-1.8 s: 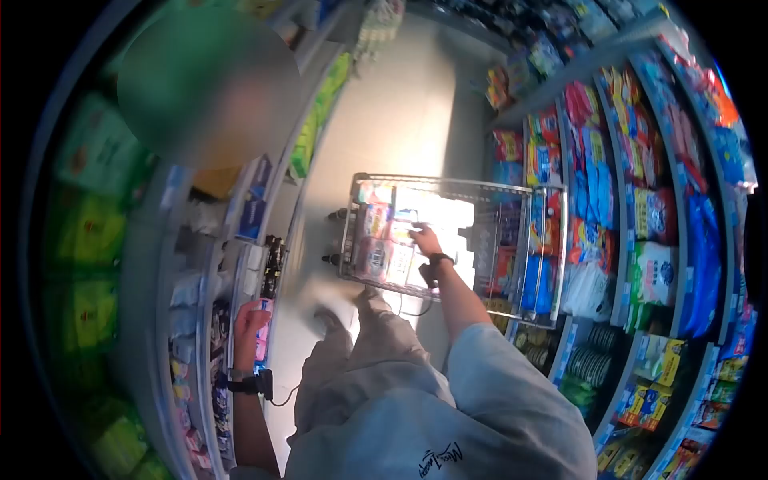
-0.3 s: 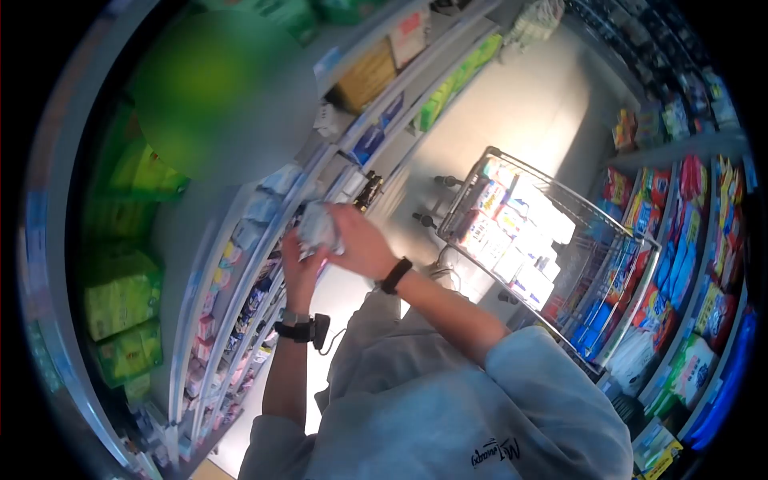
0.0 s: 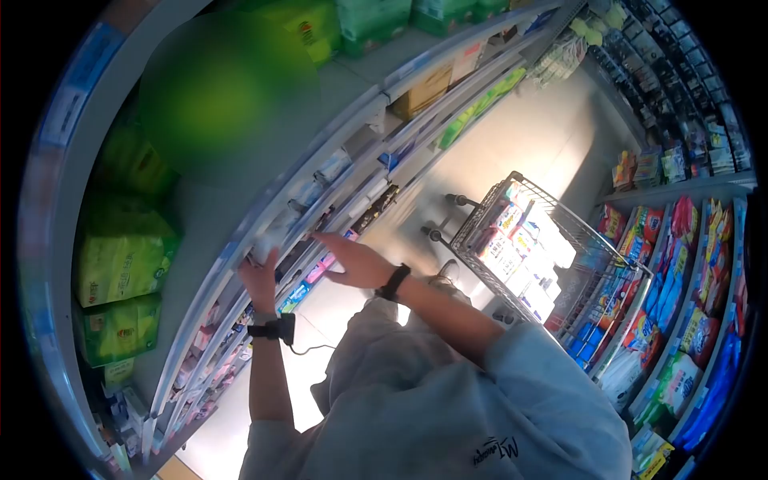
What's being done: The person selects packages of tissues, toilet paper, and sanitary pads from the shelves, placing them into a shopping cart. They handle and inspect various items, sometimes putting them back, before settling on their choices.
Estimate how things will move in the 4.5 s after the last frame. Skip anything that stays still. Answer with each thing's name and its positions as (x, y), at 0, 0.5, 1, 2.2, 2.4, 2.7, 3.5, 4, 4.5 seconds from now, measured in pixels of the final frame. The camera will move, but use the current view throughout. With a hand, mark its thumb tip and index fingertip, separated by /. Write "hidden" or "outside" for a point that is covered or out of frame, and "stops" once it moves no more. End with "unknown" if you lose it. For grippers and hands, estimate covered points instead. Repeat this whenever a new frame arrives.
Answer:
small white and blue pack: (271, 236) (285, 190) stops
small white and blue pack: hidden hidden (533, 298) (372, 235) (288, 233) (265, 215) (254, 220) stops
left hand: (278, 246)/(256, 233) (258, 220)/(257, 204) (271, 234)/(249, 224) (378, 252)/(361, 223) (292, 251)/(271, 229) (260, 228)/(251, 226) (423, 263)/(430, 258) (483, 245)/(484, 247) (514, 224)/(512, 230)
right hand: (331, 271)/(321, 231) (490, 244)/(493, 233) (557, 287)/(562, 292) (401, 260)/(406, 213) (361, 271)/(367, 224) (398, 271)/(405, 235) (483, 180)/(475, 169) (519, 171)/(519, 166) (528, 163)/(521, 160)

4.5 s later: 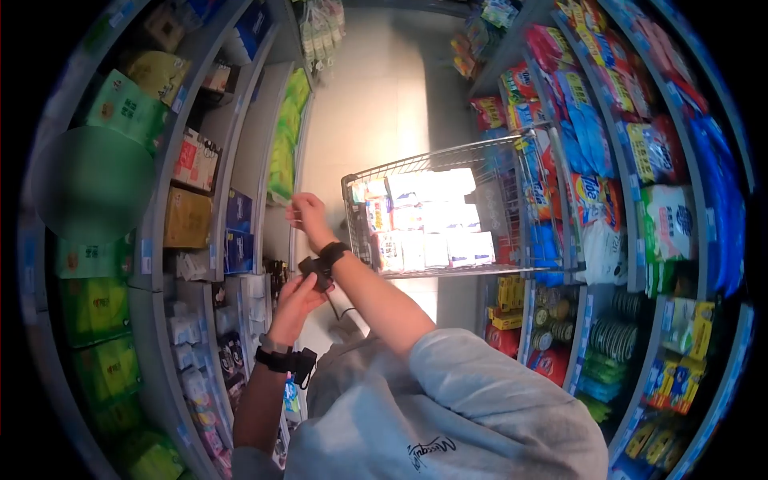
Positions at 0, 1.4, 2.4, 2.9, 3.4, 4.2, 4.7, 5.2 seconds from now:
pink and white sanitary pad pack: (389, 251) (375, 244) outside outside outside hidden hidden hidden
left hand: (307, 272)/(319, 271) (260, 382)/(269, 373) outside outside outside outside outside (246, 472)/(247, 468)
right hand: (295, 195)/(292, 196) (372, 236)/(372, 233) (271, 453)/(260, 437) (256, 432)/(250, 413) (275, 418)/(272, 402) (366, 367)/(367, 356) (424, 263)/(423, 259) (417, 267)/(435, 272)

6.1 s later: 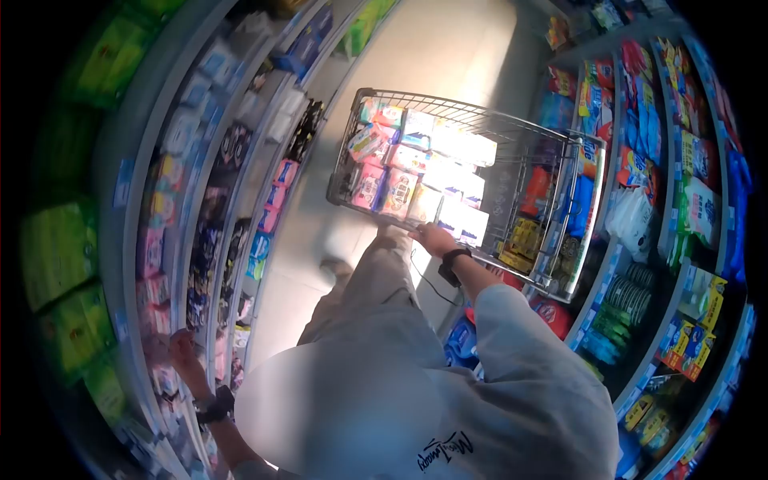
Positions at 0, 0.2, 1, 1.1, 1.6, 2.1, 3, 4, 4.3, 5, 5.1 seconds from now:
metal shopping cart: (462, 182) (451, 198) (437, 198) stops
pink and white sanitary pad pack: (397, 194) (397, 194) (397, 194) (395, 216) (234, 291) (174, 365) (173, 382) stops
small pink pack with white label: (408, 158) (408, 158) (408, 158) (408, 158) (408, 158) (408, 158) (408, 158) (230, 284) (181, 353) (168, 355) (169, 351)
left hand: (184, 334)/(188, 329) (197, 367)/(200, 362) (234, 391)/(234, 386) (232, 387)/(232, 381) (220, 360)/(217, 346) (173, 385)/(172, 381) (179, 376)/(187, 370) (208, 304)/(205, 289) (184, 365)/(170, 356) (161, 356)/(155, 353) (160, 353)/(156, 349)
right hand: (410, 231)/(419, 228) (401, 246)/(411, 242) (377, 220)/(373, 203) (376, 217)/(375, 198) (205, 315)/(210, 298) (193, 381)/(177, 349) (438, 200)/(440, 200) (248, 289)/(210, 264) (223, 340)/(180, 323) (302, 303)/(274, 261) (309, 297)/(283, 256)

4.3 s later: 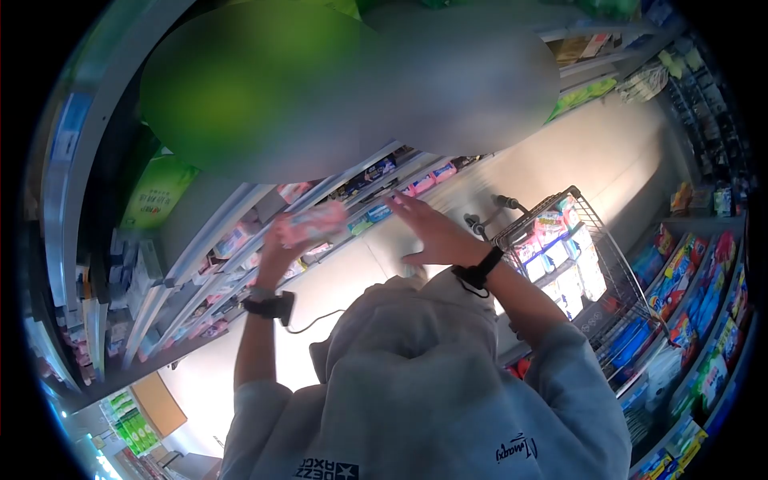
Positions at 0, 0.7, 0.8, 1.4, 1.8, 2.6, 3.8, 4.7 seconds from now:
small pink pack with white label: (312, 223) (260, 214) (263, 212) (271, 195) hidden hidden hidden hidden
white pack with yellow print: hidden hidden hidden hidden (544, 296) (566, 269) (282, 254) (258, 314)
left hand: (310, 237)/(299, 214) (254, 208)/(250, 200) (254, 205)/(252, 197) (260, 220)/(257, 218) (313, 235)/(311, 217) (402, 222)/(410, 203) (280, 259)/(271, 238) (247, 311)/(249, 296)
right hand: (411, 252)/(393, 198) (504, 279)/(515, 232) (510, 280)/(521, 234) (549, 285)/(557, 267) (559, 294)/(556, 297) (571, 271)/(585, 276) (293, 241)/(298, 229) (250, 303)/(259, 286)

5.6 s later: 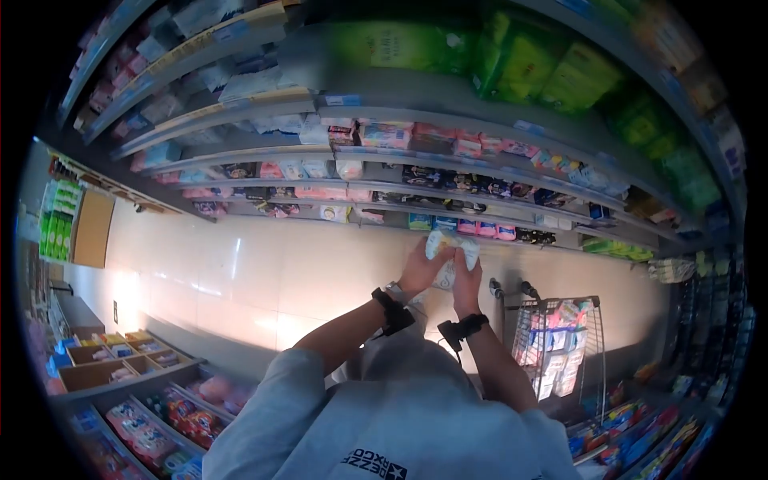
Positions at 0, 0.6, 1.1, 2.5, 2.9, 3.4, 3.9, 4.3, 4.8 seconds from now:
white pack with yellow print: (451, 256) (450, 321) (218, 240) (188, 145) (174, 148) (177, 154) (199, 144) hidden hidden
left hand: (449, 248)/(443, 237) (452, 312)/(449, 293) (217, 232)/(219, 226) (190, 147)/(181, 132) (179, 154)/(168, 143) (177, 160)/(170, 144) (203, 146)/(193, 134) (204, 167)/(190, 157) (286, 191)/(288, 173)
right hand: (460, 248)/(460, 243) (461, 315)/(464, 303) (263, 234)/(283, 224) (387, 355)/(396, 355) (375, 313)/(387, 307) (386, 327)/(391, 325) (377, 362)/(385, 360) (401, 386)/(399, 390) (456, 398)/(471, 395)

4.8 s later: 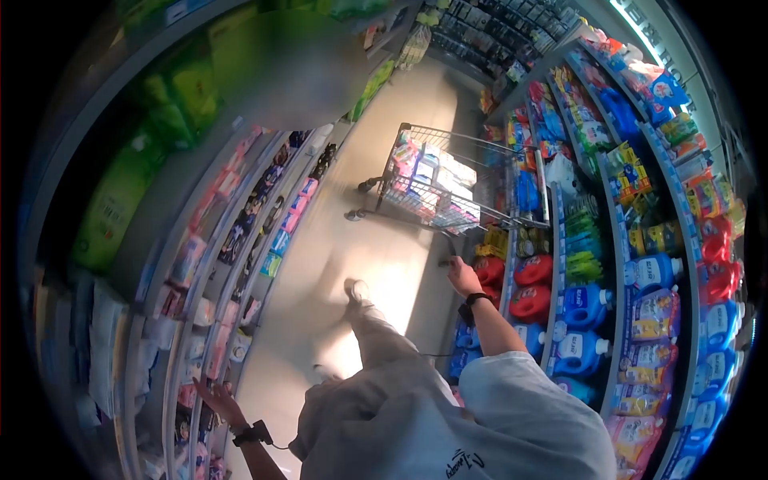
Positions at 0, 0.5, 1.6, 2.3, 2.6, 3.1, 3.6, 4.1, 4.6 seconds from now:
small pink pack with green-edged label: (406, 156) (406, 156) (406, 156) (406, 156) (406, 156) (399, 173) (397, 174) (406, 155) (296, 125)
left hand: (214, 381)/(196, 374) (244, 317)/(239, 312) (336, 158)/(335, 161) (379, 134)/(377, 135) (393, 146)/(390, 145) (408, 211)/(397, 206) (401, 241)/(393, 241) (337, 219)/(332, 208) (299, 240)/(292, 229)
right hand: (450, 270)/(451, 256) (451, 196)/(450, 184) (471, 217)/(476, 222) (480, 218)/(484, 222) (480, 210)/(480, 217) (398, 177)/(397, 178) (396, 184)/(401, 186) (405, 161)/(405, 168) (305, 127)/(294, 112)

